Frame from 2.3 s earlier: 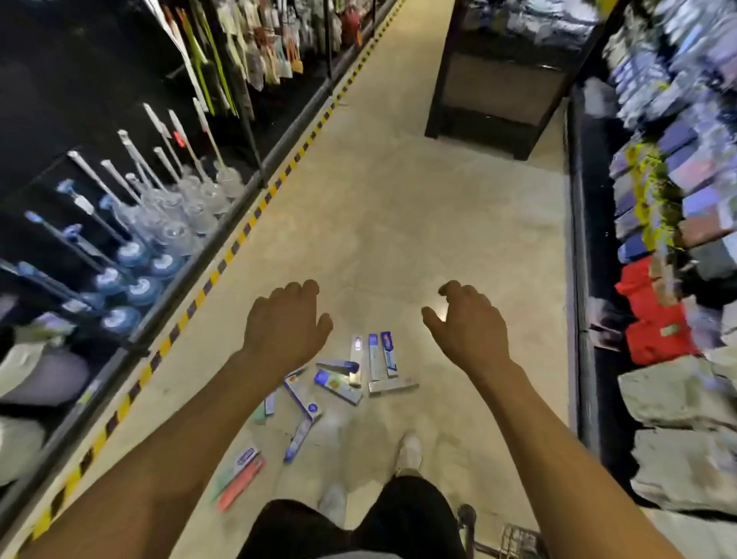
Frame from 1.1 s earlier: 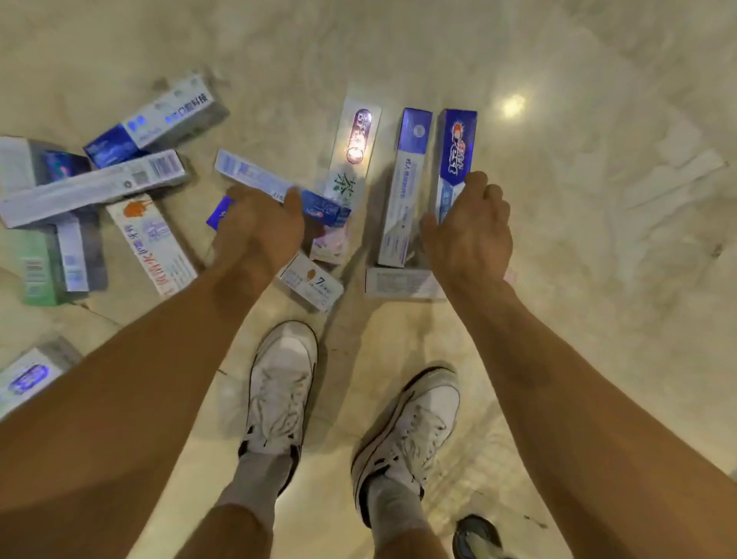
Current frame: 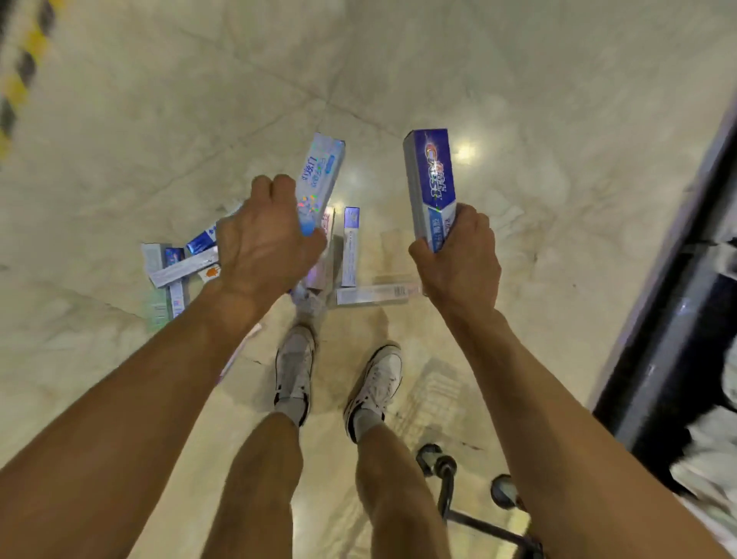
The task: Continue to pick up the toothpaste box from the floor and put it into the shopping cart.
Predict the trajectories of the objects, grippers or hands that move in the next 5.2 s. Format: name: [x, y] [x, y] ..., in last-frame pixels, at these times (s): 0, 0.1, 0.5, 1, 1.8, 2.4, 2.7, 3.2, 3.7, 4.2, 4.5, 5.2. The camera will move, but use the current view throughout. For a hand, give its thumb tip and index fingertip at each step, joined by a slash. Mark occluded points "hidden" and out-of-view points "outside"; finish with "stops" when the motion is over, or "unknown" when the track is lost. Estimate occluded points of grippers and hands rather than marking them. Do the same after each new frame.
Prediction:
light blue toothpaste box: [313, 196] [321, 164] hidden hidden hidden outside outside outside outside outside hidden hidden
dark blue Crest toothpaste box: [432, 194] [479, 159] hidden hidden hidden outside outside outside outside outside hidden hidden
left hand: [317, 230]/[285, 201] [320, 212]/[280, 167] unknown
right hand: [415, 239]/[452, 212] [457, 226]/[507, 188] unknown

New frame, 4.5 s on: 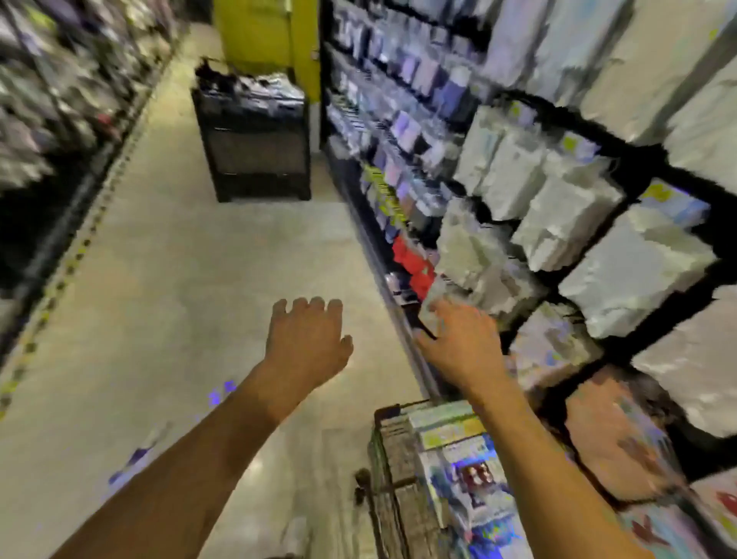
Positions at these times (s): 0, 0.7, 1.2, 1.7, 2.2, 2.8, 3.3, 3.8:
white and green Saky toothpaste box: hidden outside outside outside outside [33, 542] outside outside
shiny blue and silver toothpaste box: hidden [170, 532] [170, 532] [170, 532] [171, 533] [95, 504] outside [26, 331]
left hand: [351, 334]/[335, 310] outside outside outside outside [43, 555]/outside outside outside
right hand: [412, 330]/[429, 314] outside/[4, 392] [40, 522]/[57, 500] [142, 552]/[165, 527] [163, 540]/[182, 521] [98, 519]/[104, 500] outside [14, 344]/[49, 322]

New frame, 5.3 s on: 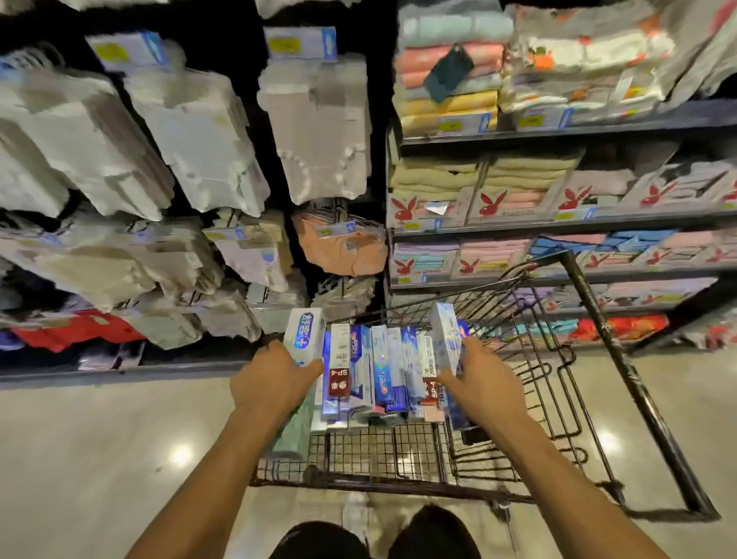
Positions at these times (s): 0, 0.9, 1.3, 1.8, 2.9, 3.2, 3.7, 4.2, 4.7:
white and green Saky toothpaste box: [297, 375] [314, 378] stops
shiny blue and silver toothpaste box: [449, 357] [428, 363] [426, 357] [428, 363] stops
left hand: [322, 356]/[284, 357] [330, 351]/[320, 367] [328, 340]/[309, 339] [355, 253]/[329, 233] unknown
right hand: [438, 363]/[458, 359] [420, 361]/[430, 359] [423, 350]/[434, 346] [425, 237]/[432, 221] unknown

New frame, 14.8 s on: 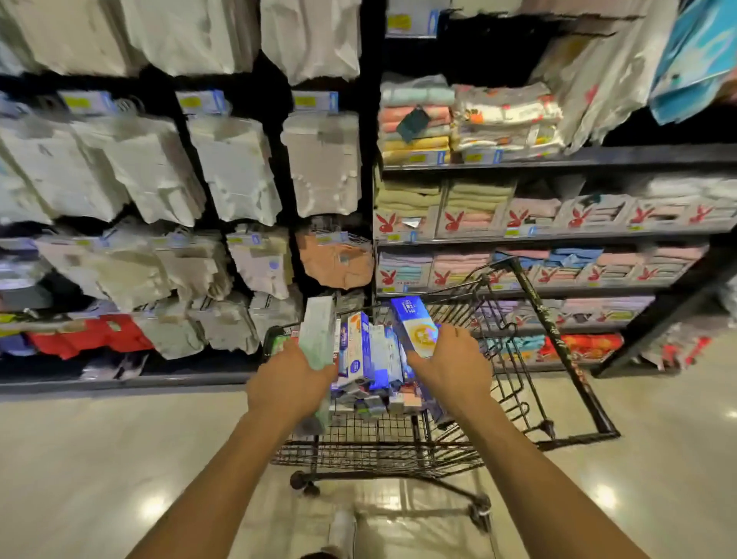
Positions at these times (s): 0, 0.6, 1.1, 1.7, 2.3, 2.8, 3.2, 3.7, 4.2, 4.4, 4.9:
pale green toothpaste box: [316, 357] [387, 316] [384, 335] [390, 333] [390, 333] hidden hidden hidden hidden hidden hidden
blue and white toothpaste box with gold emblem: [419, 340] [453, 318] [440, 327] [442, 319] hidden hidden hidden hidden hidden hidden hidden
left hand: [334, 362]/[298, 355] [399, 321]/[376, 321] [398, 347]/[372, 333] [393, 297]/[380, 291] [287, 221]/[267, 226] outside unknown
right hand: [408, 348]/[439, 338] [443, 325]/[466, 330] [435, 334]/[452, 333] [441, 291]/[451, 288] [322, 199]/[328, 189] outside outside outside outside outside outside

